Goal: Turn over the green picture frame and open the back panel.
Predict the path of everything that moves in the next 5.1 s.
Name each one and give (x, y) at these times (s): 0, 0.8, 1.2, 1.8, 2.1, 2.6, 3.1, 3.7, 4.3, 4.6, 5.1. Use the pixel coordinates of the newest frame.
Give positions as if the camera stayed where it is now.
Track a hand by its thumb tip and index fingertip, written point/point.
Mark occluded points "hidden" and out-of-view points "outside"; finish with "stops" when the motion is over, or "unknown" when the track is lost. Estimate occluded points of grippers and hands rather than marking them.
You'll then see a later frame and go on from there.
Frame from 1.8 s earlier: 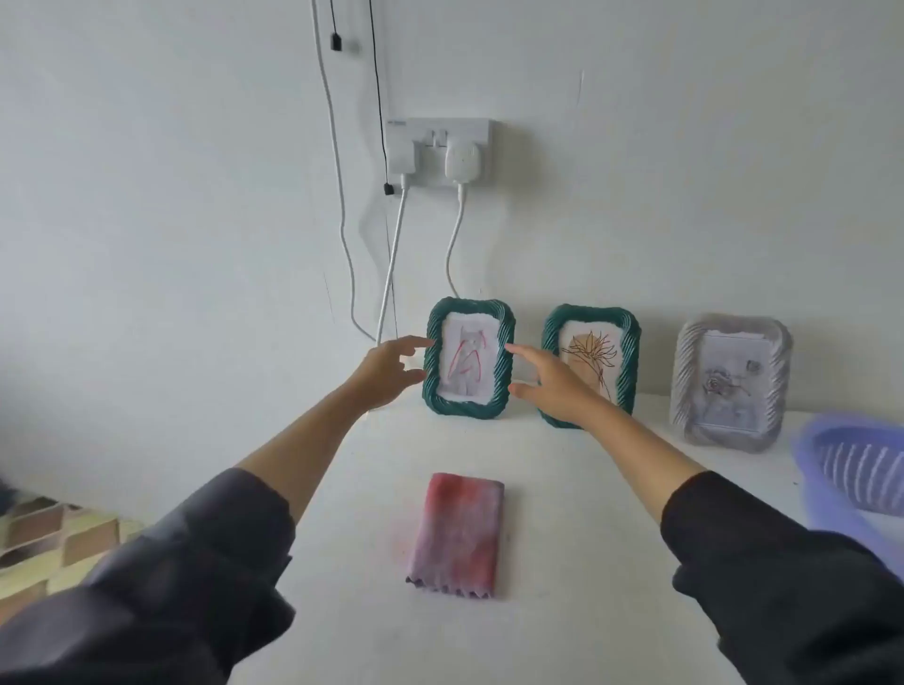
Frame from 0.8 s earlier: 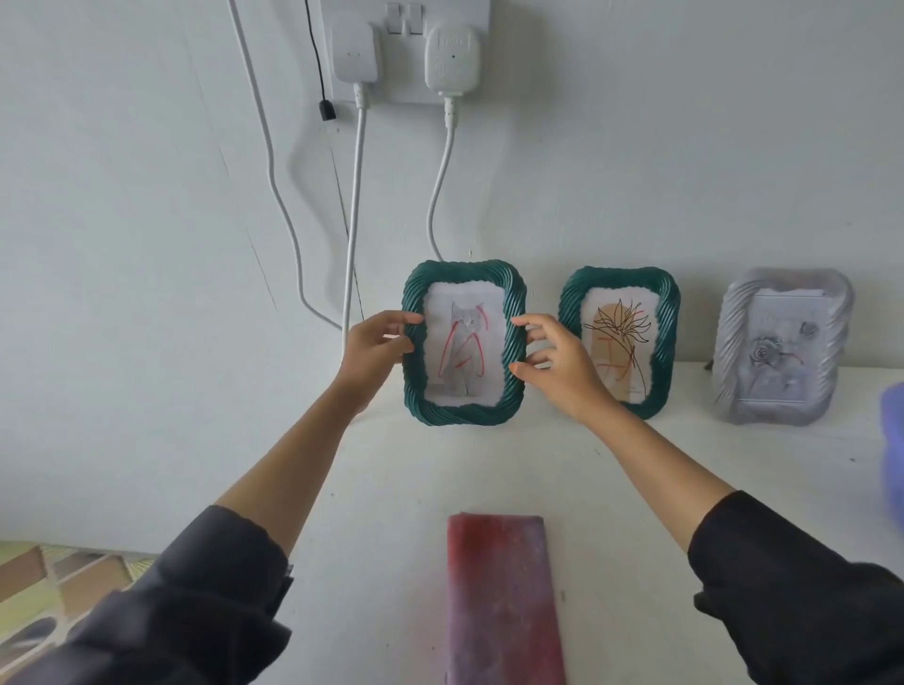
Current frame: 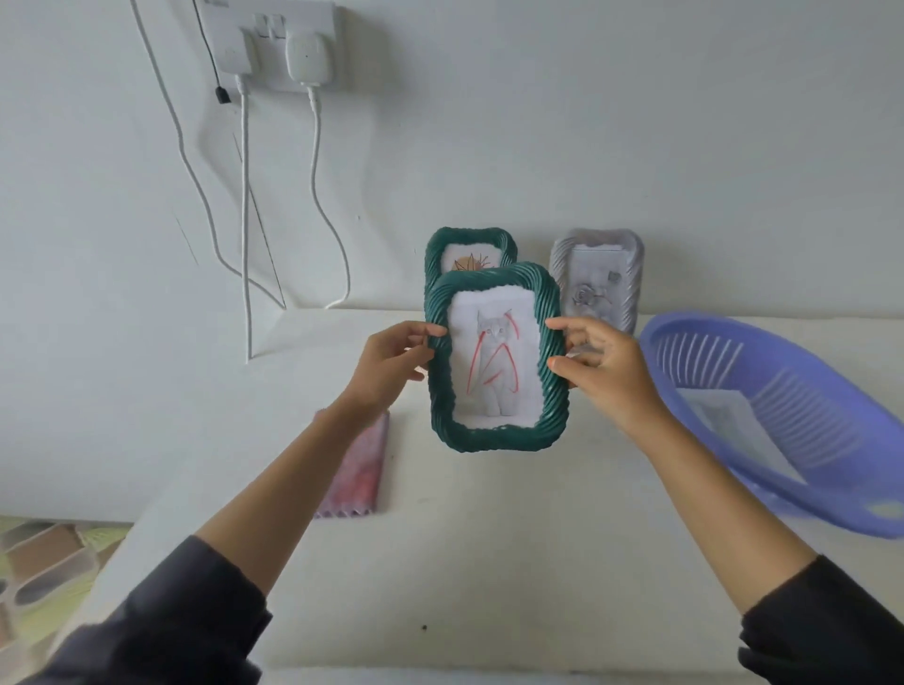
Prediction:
green picture frame: (496, 357) (556, 445) (516, 462) (520, 467) (518, 467) (519, 472) (529, 469) (531, 462) (541, 470) stops
brown cardboard back panel: hidden (568, 460) (514, 459) (519, 465) (518, 466) (519, 471) (528, 468) (530, 460) (540, 469) stops
left hand: (423, 354)/(443, 336) (499, 356)/(507, 346) (463, 452)/(488, 439) (468, 410)/(465, 398) (472, 402)/(477, 398) (475, 403)/(479, 404) (486, 396)/(487, 398) (496, 466)/(496, 461) (505, 540)/(511, 507) (504, 540)/(504, 508) (498, 481)/(502, 469)
right hand: (550, 360)/(544, 322) (508, 394)/(511, 379) (546, 435)/(540, 417) (548, 446)/(542, 424) (557, 407)/(549, 401) (550, 410)/(555, 413) (555, 402)/(564, 407) (579, 484)/(569, 473) (580, 544)/(579, 520) (579, 541)/(576, 528) (588, 517)/(581, 493)

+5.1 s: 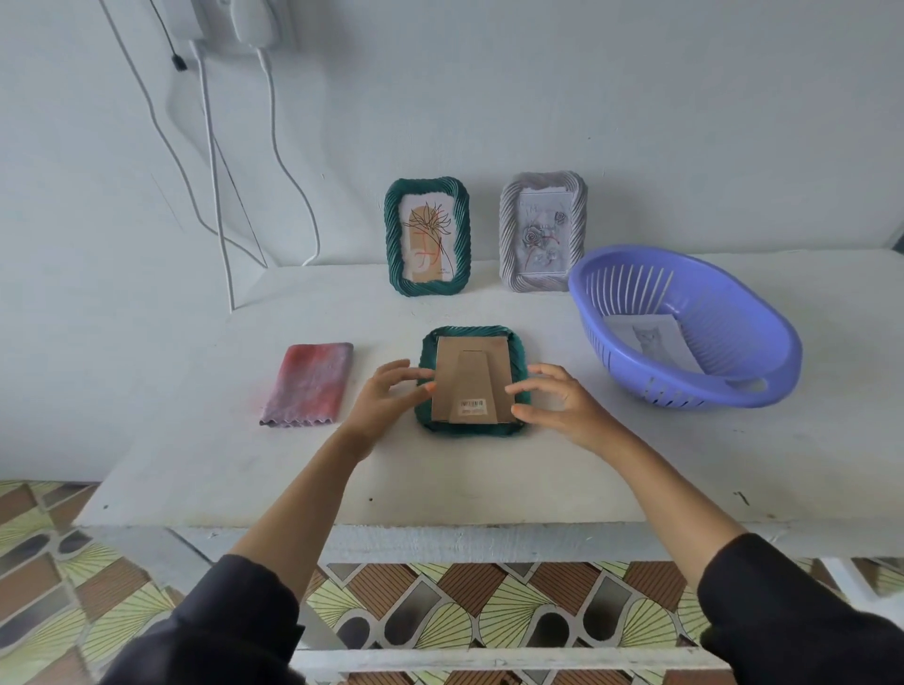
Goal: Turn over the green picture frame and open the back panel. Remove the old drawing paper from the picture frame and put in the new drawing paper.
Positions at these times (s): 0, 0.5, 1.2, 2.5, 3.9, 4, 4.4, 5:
brown cardboard back panel: (472, 380) (473, 380) (477, 371) (382, 380) stops
cat drawing paper: hidden hidden (458, 390) (458, 390) (467, 372) (471, 370) (516, 333) (603, 363)
left hand: (435, 389)/(438, 378) (431, 382)/(436, 380) (452, 368)/(445, 362) (349, 361)/(354, 356) (448, 384)/(436, 372) (445, 380)/(437, 370) (482, 344)/(481, 341) (580, 366)/(565, 349)
right hand: (510, 414)/(504, 394) (518, 389)/(512, 372) (520, 390)/(515, 371) (506, 395)/(506, 371) (507, 390)/(507, 366) (508, 389)/(508, 360) (613, 358)/(627, 335) (641, 360)/(637, 326)

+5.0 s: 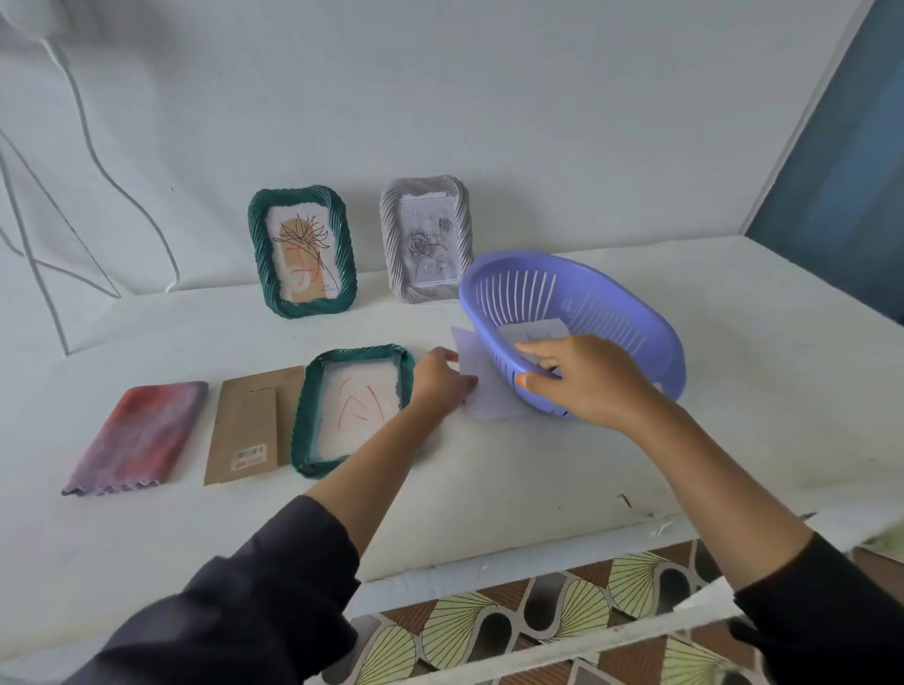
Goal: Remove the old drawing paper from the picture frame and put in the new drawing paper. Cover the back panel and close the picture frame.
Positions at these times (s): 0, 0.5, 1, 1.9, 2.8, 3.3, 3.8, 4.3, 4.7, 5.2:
brown cardboard back panel: (256, 422) (256, 422) (256, 422) (256, 422) (256, 422) (262, 420) (261, 423) (305, 368) (371, 400) (371, 401)
cat drawing paper: (535, 339) (556, 358) (556, 358) (352, 336) (281, 413) (253, 421) (192, 440) stops
left hand: (471, 381)/(457, 363) (453, 302)/(448, 306) (494, 325)/(471, 300) (358, 330)/(369, 334) (326, 416)/(325, 393) (268, 411)/(217, 397) (273, 414)/(227, 394) (288, 355)/(266, 332) (356, 382)/(327, 368) (358, 383)/(329, 372)
right hand: (517, 375)/(513, 339) (553, 344)/(596, 343) (585, 372)/(595, 356) (383, 318)/(397, 329) (392, 409)/(398, 389) (388, 411)/(394, 387) (388, 407)/(394, 383) (388, 374)/(392, 358) (406, 389)/(395, 371) (407, 389)/(382, 377)

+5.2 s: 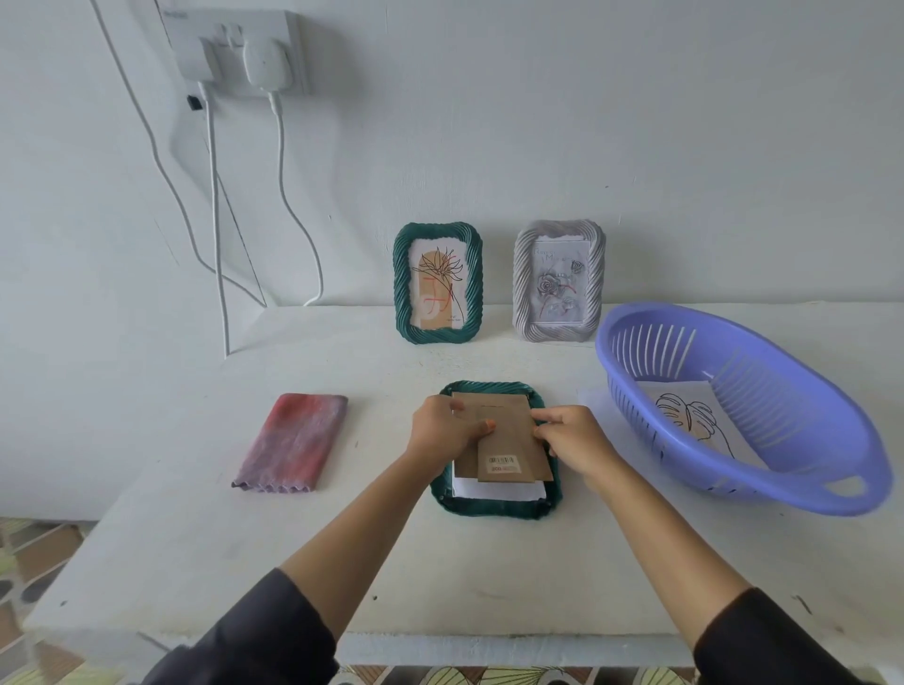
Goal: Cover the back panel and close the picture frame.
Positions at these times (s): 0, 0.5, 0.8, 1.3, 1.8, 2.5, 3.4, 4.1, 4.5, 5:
left hand: (492, 419)/(458, 402) (490, 422)/(460, 417) (492, 428)/(461, 436) (494, 431)/(456, 433) (493, 432)/(459, 430) (449, 452)/(444, 442) (454, 497)/(457, 491) (454, 503)/(458, 494) (454, 497)/(449, 496) (456, 495)/(450, 494)
right hand: (539, 431)/(513, 415) (539, 434)/(531, 433) (542, 424)/(544, 426) (550, 424)/(550, 432) (543, 460)/(559, 458) (531, 475)/(551, 469) (531, 508)/(521, 485) (533, 499)/(526, 481) (534, 498)/(531, 495) (531, 494)/(533, 496)

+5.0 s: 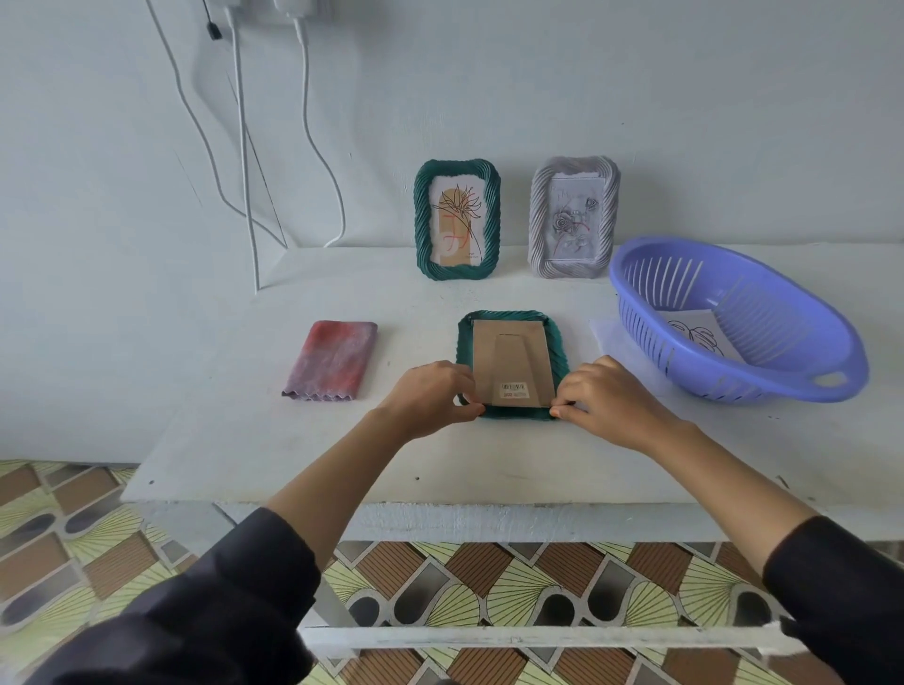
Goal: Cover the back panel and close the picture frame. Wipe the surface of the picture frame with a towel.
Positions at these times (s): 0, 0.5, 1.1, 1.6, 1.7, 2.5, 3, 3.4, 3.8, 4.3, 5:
green picture frame: (511, 364) (511, 364) (513, 365) (511, 377) (511, 377) (509, 373) (517, 364) (524, 334) (482, 358) (486, 368) (486, 368)
brown cardboard back panel: (511, 364) (511, 364) (512, 363) (510, 373) (510, 374) (510, 370) (516, 364) (522, 337) hidden hidden hidden
left hand: (482, 402)/(476, 403) (480, 398)/(472, 401) (470, 352)/(474, 359) (477, 316)/(477, 306) (478, 317)/(478, 308) (471, 309)/(478, 314) (451, 337)/(459, 331) (484, 274)/(490, 276) (441, 335)/(433, 310) (445, 359)/(436, 336) (367, 350)/(317, 332)
right hand: (549, 400)/(550, 404) (549, 398)/(559, 407) (556, 371)/(551, 374) (532, 319)/(536, 309) (534, 319)/(537, 309) (544, 308)/(546, 301) (568, 357)/(561, 338) (508, 274)/(508, 262) (516, 329)/(521, 310) (522, 349)/(528, 322) (520, 349)/(527, 322)

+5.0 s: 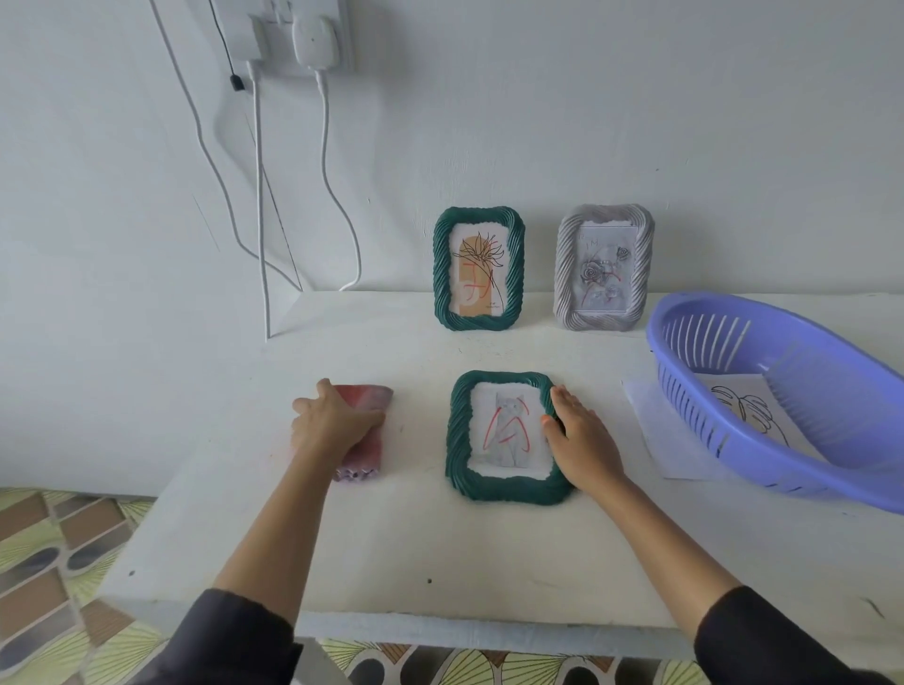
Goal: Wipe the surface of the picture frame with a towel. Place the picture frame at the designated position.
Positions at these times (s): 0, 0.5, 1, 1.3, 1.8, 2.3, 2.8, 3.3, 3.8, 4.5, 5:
cat drawing paper: (508, 428) (504, 458) (508, 431) (502, 419) (500, 427) (505, 429) (503, 429) (502, 435) (502, 435) (502, 435) (495, 424)
pink and red folded towel: (353, 431) (483, 384) (531, 389) (531, 449) (542, 439) (550, 409) (544, 433) (547, 396) (350, 421) (342, 414) (339, 427)
left hand: (379, 412)/(327, 389) (487, 318)/(454, 325) (467, 397)/(464, 369) (466, 396)/(465, 370) (469, 397)/(465, 371) (471, 399)/(465, 372) (471, 398)/(464, 372) (501, 351)/(525, 370) (350, 383)/(341, 367) (379, 414)/(368, 380) (444, 433)/(438, 453)
right hand: (546, 415)/(553, 383) (473, 336)/(456, 346) (541, 395)/(507, 363) (551, 457)/(491, 438) (573, 431)/(513, 433) (573, 403)/(525, 396) (559, 422)/(516, 420) (541, 384)/(543, 363) (569, 411)/(568, 397) (563, 432)/(582, 434) (542, 438)/(551, 449)

